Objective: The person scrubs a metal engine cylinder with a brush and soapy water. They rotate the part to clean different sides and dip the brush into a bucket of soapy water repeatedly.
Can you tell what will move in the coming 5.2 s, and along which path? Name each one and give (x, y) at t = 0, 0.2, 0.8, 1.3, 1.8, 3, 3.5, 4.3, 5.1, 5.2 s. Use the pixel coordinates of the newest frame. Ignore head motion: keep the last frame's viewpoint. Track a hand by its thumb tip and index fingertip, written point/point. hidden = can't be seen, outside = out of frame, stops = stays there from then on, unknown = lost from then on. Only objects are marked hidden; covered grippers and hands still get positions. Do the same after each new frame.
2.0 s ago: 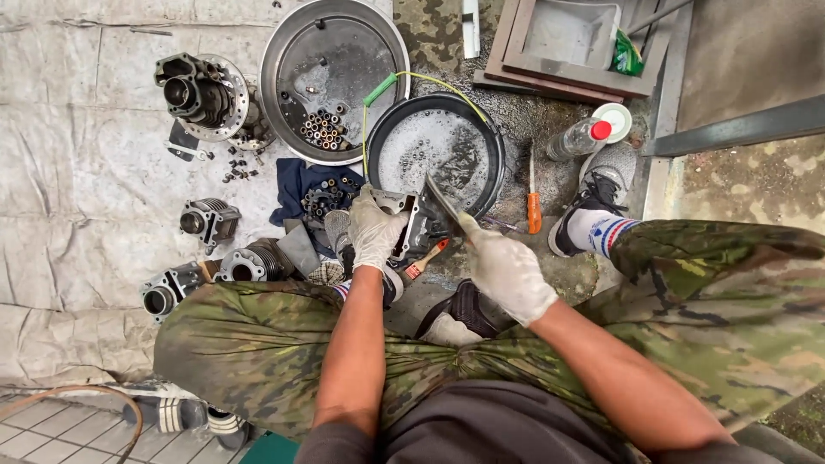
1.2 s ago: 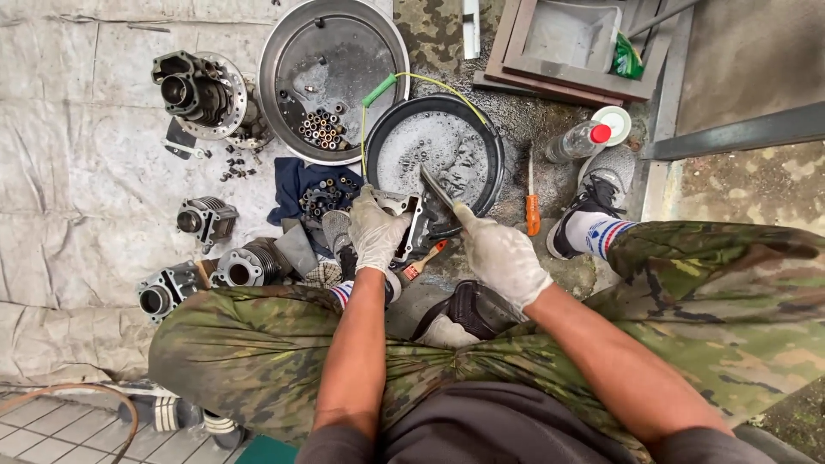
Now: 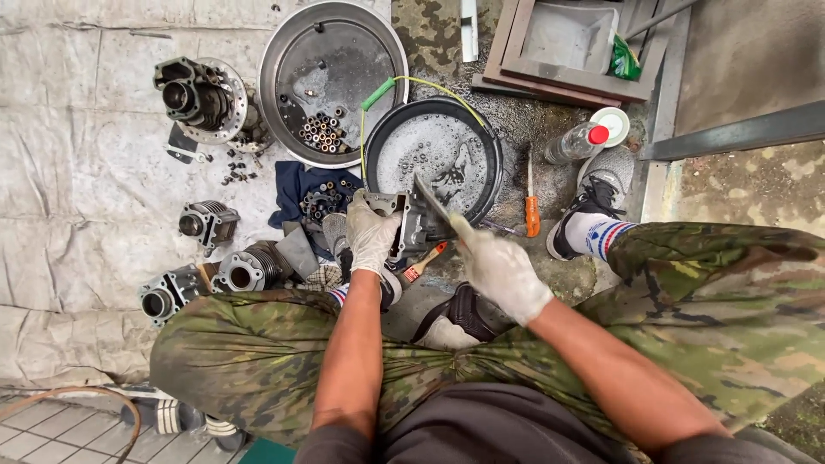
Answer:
long-handled wire brush: (450, 218) (447, 223) (453, 225) (448, 212) (452, 214) (456, 214) (464, 193) (476, 178) (461, 218) (462, 200)
left hand: (398, 213)/(361, 193) (399, 212)/(363, 193) (403, 213)/(369, 191) (407, 204)/(370, 187) (414, 208)/(370, 185) (409, 210)/(370, 184) stops
right hand: (467, 249)/(451, 217) (464, 263)/(453, 230) (466, 263)/(456, 228) (464, 251)/(454, 220) (466, 245)/(458, 220) (470, 250)/(461, 217) (484, 229)/(471, 193) (484, 208)/(479, 177) (465, 236)/(466, 210) (465, 230)/(466, 203)

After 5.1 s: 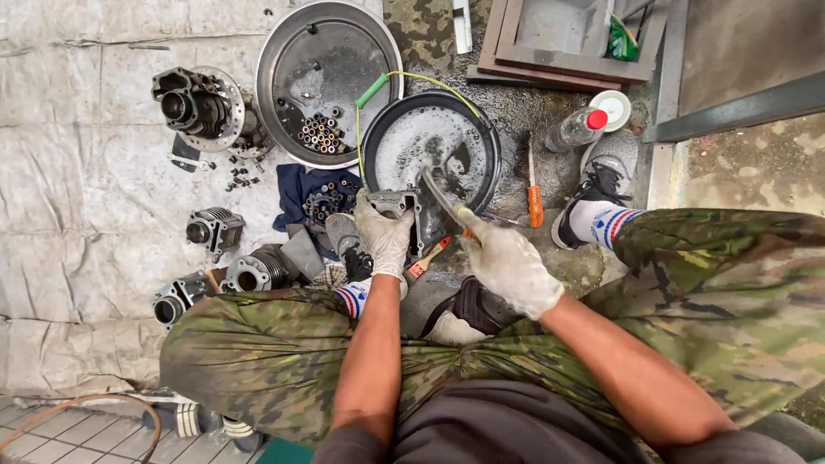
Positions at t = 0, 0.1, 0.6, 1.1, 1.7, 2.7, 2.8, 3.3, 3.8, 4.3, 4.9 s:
finned metal engine cylinder: (401, 217) (402, 217) (417, 213) (412, 215) (411, 217) (422, 217) (426, 217) (402, 218) (398, 215) (406, 214) (407, 222)
long-handled wire brush: (458, 213) (458, 195) (487, 193) (473, 207) (476, 209) (479, 216) (480, 216) (467, 183) (465, 198) (442, 198) (459, 186)
left hand: (410, 212)/(364, 194) (410, 213)/(362, 194) (417, 221)/(386, 186) (417, 226)/(382, 185) (427, 236)/(408, 189) (434, 241)/(417, 191) (438, 242)/(419, 193) (404, 238)/(388, 201) (404, 238)/(388, 184) (414, 240)/(405, 189) (414, 241)/(405, 197)
right hand: (462, 231)/(463, 204) (462, 225)/(463, 198) (501, 224)/(496, 193) (487, 236)/(482, 208) (484, 234)/(482, 208) (493, 247)/(483, 221) (493, 248)/(484, 223) (474, 207)/(469, 182) (477, 223)/(467, 200) (454, 229)/(450, 214) (472, 216)/(465, 192)

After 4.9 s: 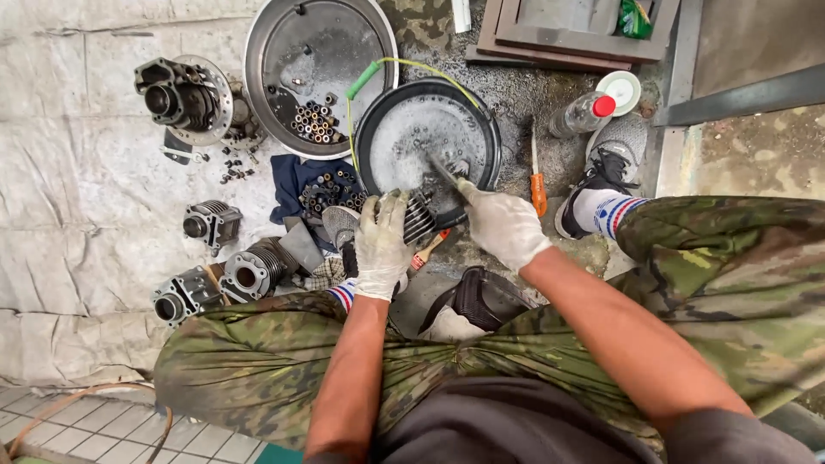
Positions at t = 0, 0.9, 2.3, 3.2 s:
finned metal engine cylinder: (405, 219) (393, 224) (388, 217) (391, 211)
long-handled wire brush: (458, 184) (449, 219) (433, 205) (427, 194)
left hand: (413, 238)/(402, 194) (400, 245)/(377, 193) (398, 235)/(377, 185) (401, 230)/(379, 184)
right hand: (471, 217)/(464, 190) (473, 256)/(461, 225) (446, 234)/(436, 204) (440, 227)/(422, 193)

